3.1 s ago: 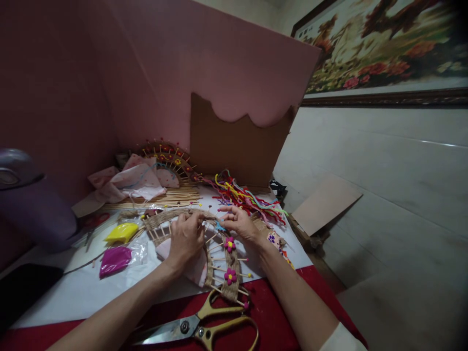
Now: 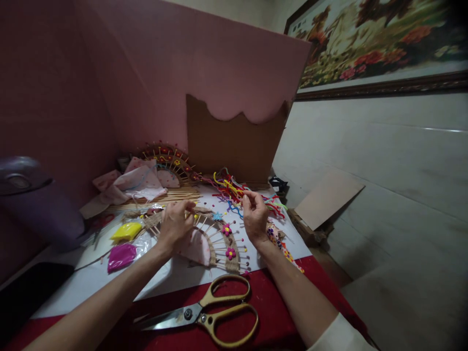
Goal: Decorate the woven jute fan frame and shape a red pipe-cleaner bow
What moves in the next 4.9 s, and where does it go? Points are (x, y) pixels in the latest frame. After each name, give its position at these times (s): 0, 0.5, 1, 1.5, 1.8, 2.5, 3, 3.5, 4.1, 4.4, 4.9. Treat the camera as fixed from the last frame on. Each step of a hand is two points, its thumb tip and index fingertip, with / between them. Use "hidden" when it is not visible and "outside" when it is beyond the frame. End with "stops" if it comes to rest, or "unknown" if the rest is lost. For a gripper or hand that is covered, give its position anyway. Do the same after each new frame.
left hand: (190, 213)/(194, 208) (184, 220)/(182, 223) (190, 225)/(190, 233) (188, 225)/(190, 231) (186, 225)/(187, 232) (182, 224)/(185, 233) (196, 231)/(192, 243) (192, 233)/(192, 239) (192, 231)/(196, 233) (191, 227)/(200, 214) (192, 226)/(200, 209)
right hand: (246, 197)/(243, 194) (238, 200)/(241, 206) (242, 198)/(237, 206) (237, 227)/(232, 232) (238, 241)/(229, 244) (238, 237)/(230, 240) (236, 237)/(229, 240) (235, 237)/(228, 242) stops

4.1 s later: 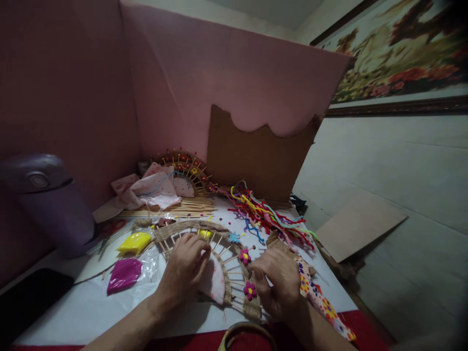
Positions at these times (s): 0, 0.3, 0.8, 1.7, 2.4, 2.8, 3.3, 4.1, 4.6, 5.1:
left hand: (207, 253)/(210, 256) (205, 247)/(216, 231) (205, 245)/(216, 225) (204, 244)/(215, 223) (204, 244)/(215, 222) (207, 247)/(221, 226) (206, 250)/(225, 230) (199, 238)/(208, 224) (208, 243)/(216, 229) (210, 242)/(215, 230)
right hand: (259, 271)/(252, 278) (258, 274)/(250, 279) (258, 273)/(253, 282) (257, 274)/(253, 282) (257, 273)/(252, 282) (257, 273)/(253, 283) (257, 274)/(253, 285) (260, 249)/(255, 257) (257, 240)/(253, 236) (257, 234)/(263, 222)

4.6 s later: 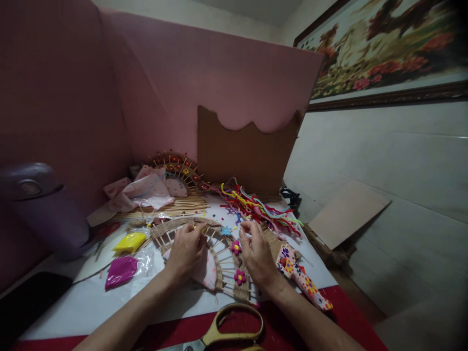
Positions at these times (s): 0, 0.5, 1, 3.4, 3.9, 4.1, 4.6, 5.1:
woven jute fan frame: (206, 252) (207, 248) (208, 257) (197, 219) (201, 225) (201, 226) (204, 227) (202, 230)
floral-patterned hot glue gun: (296, 272) (296, 272) (296, 272) (307, 257) (321, 227) (287, 209) (254, 194) (248, 193)
left hand: (200, 237)/(207, 224) (201, 236)/(206, 225) (200, 238)/(206, 231) (197, 201)/(203, 201) (205, 204)/(207, 213) (208, 203)/(207, 216) (211, 203)/(213, 217) (207, 205)/(215, 216)
right hand: (244, 231)/(240, 227) (242, 225)/(249, 214) (232, 251)/(231, 237) (309, 269)/(302, 253) (320, 245)/(313, 259) (284, 228)/(285, 254) (251, 215)/(279, 235) (244, 212)/(276, 237)

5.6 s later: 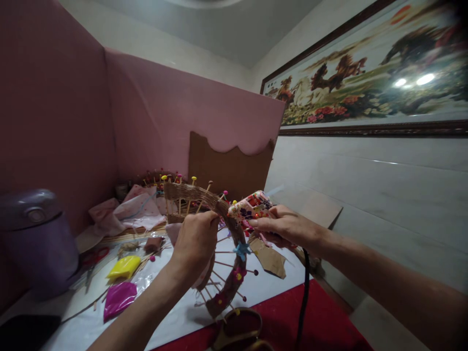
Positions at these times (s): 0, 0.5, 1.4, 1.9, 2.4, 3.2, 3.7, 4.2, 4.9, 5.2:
floral-patterned hot glue gun: (252, 208) (253, 208) (255, 208) (271, 199) (279, 248) (279, 266) (270, 268) stops
right hand: (247, 221)/(270, 237) (246, 222)/(271, 234) (248, 220)/(270, 235) (269, 211)/(274, 228) (287, 257)/(284, 252) (277, 254)/(271, 249) (231, 221)/(233, 206) (228, 223)/(228, 209) stops

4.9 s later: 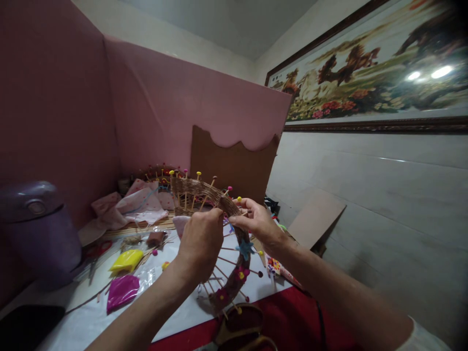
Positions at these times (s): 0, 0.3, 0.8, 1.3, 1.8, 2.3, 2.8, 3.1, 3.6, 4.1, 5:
right hand: (229, 220)/(232, 205) (229, 218)/(232, 205) (230, 218)/(233, 205) (230, 219)/(232, 206) (233, 217)/(233, 207) (238, 220)/(235, 207) (232, 217)/(233, 208) (233, 216)/(233, 208) (250, 204)/(246, 200) (234, 254)/(231, 221) (235, 252)/(234, 217)

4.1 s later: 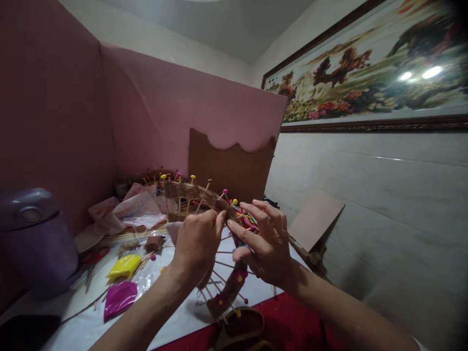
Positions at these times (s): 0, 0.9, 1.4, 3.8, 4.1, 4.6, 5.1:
woven jute fan frame: (213, 242) (213, 241) hidden (183, 224) (191, 253) (204, 267) (207, 270)
right hand: (231, 257)/(228, 224) (232, 255)/(230, 220) (267, 226)/(257, 214) (234, 215)/(234, 208) (256, 214)/(257, 222) (261, 225)/(260, 231) (260, 228)/(260, 233)

